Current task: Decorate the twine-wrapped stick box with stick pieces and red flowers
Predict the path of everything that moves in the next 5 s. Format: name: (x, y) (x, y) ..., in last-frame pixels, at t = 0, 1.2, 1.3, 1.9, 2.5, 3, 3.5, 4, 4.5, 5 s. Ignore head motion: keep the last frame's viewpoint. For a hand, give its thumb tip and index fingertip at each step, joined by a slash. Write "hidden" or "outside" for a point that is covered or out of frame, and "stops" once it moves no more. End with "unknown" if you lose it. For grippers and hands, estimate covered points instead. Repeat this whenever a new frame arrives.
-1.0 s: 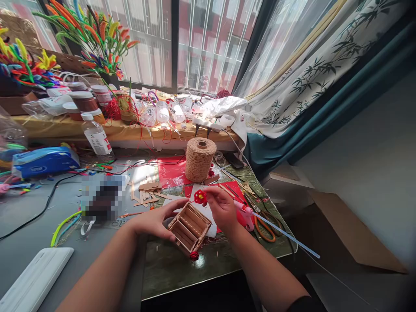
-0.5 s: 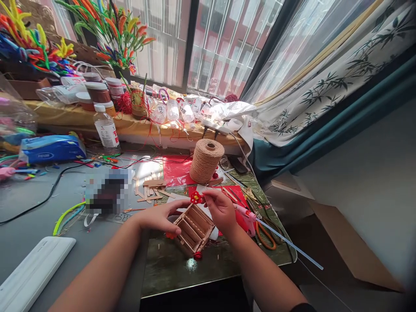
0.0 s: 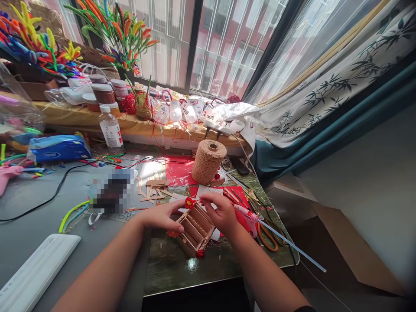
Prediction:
red flower with yellow center and thin stem: (190, 203) (200, 207) (200, 207) (193, 208) (189, 202) (193, 210) (190, 214) (191, 203) (207, 182) (182, 187)
left hand: (183, 231)/(198, 204) (183, 231)/(197, 203) (183, 231)/(197, 203) (184, 231)/(198, 202) (184, 232)/(198, 204) (183, 232)/(198, 202) (184, 231)/(197, 202) (184, 232)/(198, 203) (183, 231)/(197, 202) (180, 194)/(181, 188)
right hand: (204, 201)/(198, 199) (199, 198)/(198, 198) (199, 199)/(198, 198) (198, 202)/(198, 200) (196, 202)/(197, 202) (198, 201)/(197, 202) (197, 202)/(196, 204) (197, 199)/(197, 198) (208, 191)/(208, 191) (195, 197)/(196, 199)

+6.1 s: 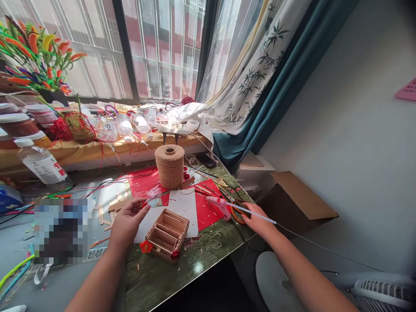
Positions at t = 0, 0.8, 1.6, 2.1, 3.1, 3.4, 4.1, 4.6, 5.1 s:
red flower with yellow center and thin stem: (142, 205) (138, 202) (168, 225) (169, 226) (168, 227) (165, 224) (147, 209) (161, 215) (170, 197)
orange-handled scissors: (235, 207) (305, 178) (204, 237) (202, 238) (199, 239) (202, 231) (196, 225) (200, 236) (200, 236)
left hand: (151, 205)/(146, 200) (142, 205)/(136, 198) (165, 230)/(165, 219) (168, 233)/(167, 220) (167, 235)/(167, 219) (165, 231)/(163, 218) (148, 209)/(144, 204) (163, 219)/(160, 210) (153, 210)/(155, 205)
right hand: (244, 215)/(241, 205) (294, 185)/(286, 183) (208, 231)/(200, 248) (206, 232)/(198, 250) (194, 237)/(197, 251) (196, 231)/(200, 244) (201, 227)/(201, 222) (167, 218)/(164, 218) (164, 205)/(167, 204)

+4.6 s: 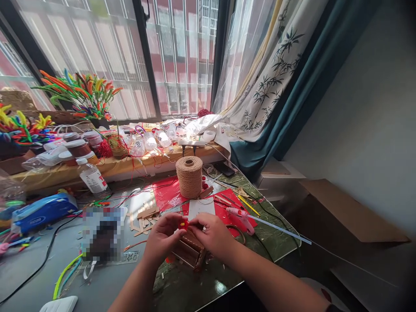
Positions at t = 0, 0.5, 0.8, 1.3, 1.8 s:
red flower with yellow center and thin stem: (183, 224) (191, 207) (187, 213) (185, 221) (184, 217)
left hand: (185, 229)/(182, 219) (176, 219)/(177, 214) (180, 222)/(183, 217) stops
right hand: (189, 228)/(186, 228) (185, 214)/(188, 213) (182, 218)/(186, 217) (183, 224)/(184, 219) (187, 220)/(182, 220)

